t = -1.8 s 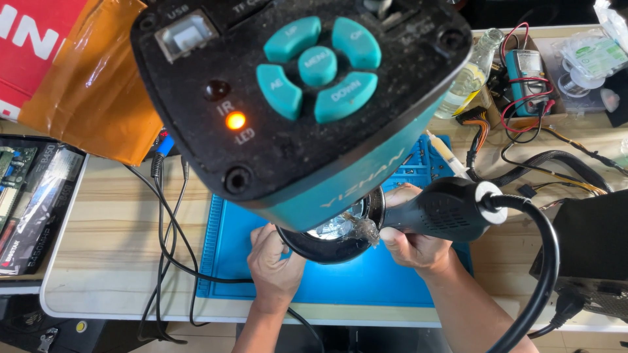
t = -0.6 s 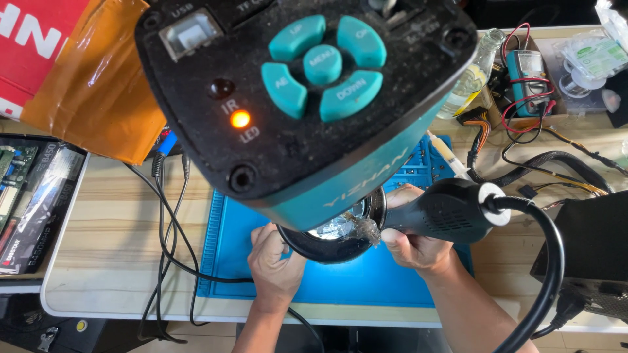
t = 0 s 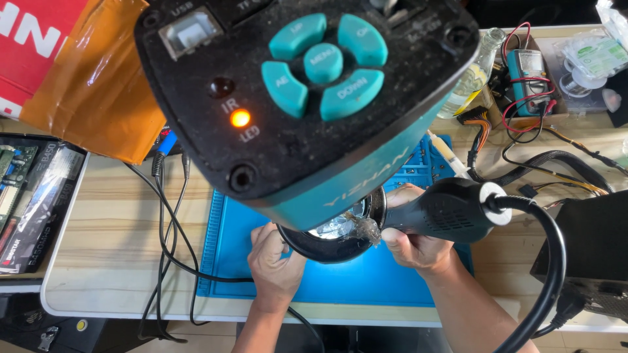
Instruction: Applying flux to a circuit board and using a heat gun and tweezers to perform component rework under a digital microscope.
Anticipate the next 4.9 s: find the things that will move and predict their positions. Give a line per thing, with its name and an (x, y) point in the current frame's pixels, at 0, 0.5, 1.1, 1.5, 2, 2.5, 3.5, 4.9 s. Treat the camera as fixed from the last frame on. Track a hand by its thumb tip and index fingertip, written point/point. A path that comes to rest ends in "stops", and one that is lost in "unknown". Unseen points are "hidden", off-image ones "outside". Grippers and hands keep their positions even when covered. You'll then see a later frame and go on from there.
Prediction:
black heat gun: (442, 211) (441, 211) (441, 212) (441, 211) (442, 212) (441, 212) (463, 222) (474, 216)
right hand: (385, 235)/(387, 201) (385, 236)/(385, 202) (385, 236)/(390, 201) (385, 236)/(387, 202) (385, 236)/(389, 202) (386, 236)/(388, 202) (405, 235)/(406, 200) (416, 216)/(439, 178)

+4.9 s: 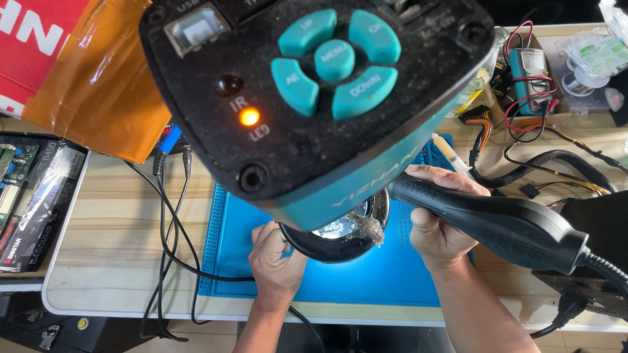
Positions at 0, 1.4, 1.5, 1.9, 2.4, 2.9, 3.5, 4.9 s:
black heat gun: (477, 216) (473, 214) (473, 214) (472, 214) (470, 213) (471, 213) (470, 213) (441, 205)
left hand: (298, 233)/(281, 260) (295, 234)/(279, 260) (296, 234)/(280, 260) (296, 235)/(279, 260) (296, 235)/(280, 259) (293, 236)/(280, 259) (295, 235)/(279, 259) (249, 244)/(238, 234)
right hand: (418, 216)/(442, 177) (415, 217)/(438, 177) (415, 217)/(436, 178) (416, 218)/(434, 177) (416, 218)/(434, 177) (414, 217)/(433, 178) (414, 218)/(435, 177) (397, 190)/(416, 164)

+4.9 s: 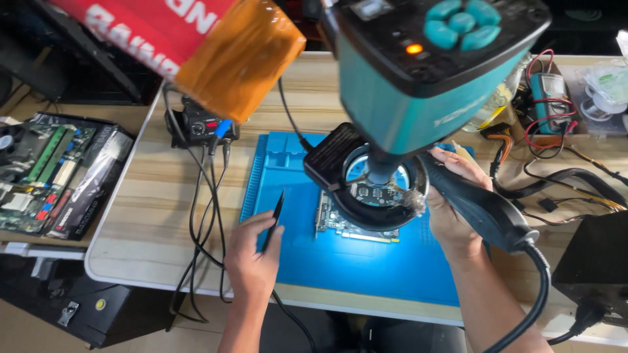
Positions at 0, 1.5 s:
black heat gun: (469, 200) (129, 274)
left hand: (281, 230)/(273, 219) (141, 339)/(150, 300)
right hand: (427, 185)/(447, 163) (377, 301)/(383, 275)

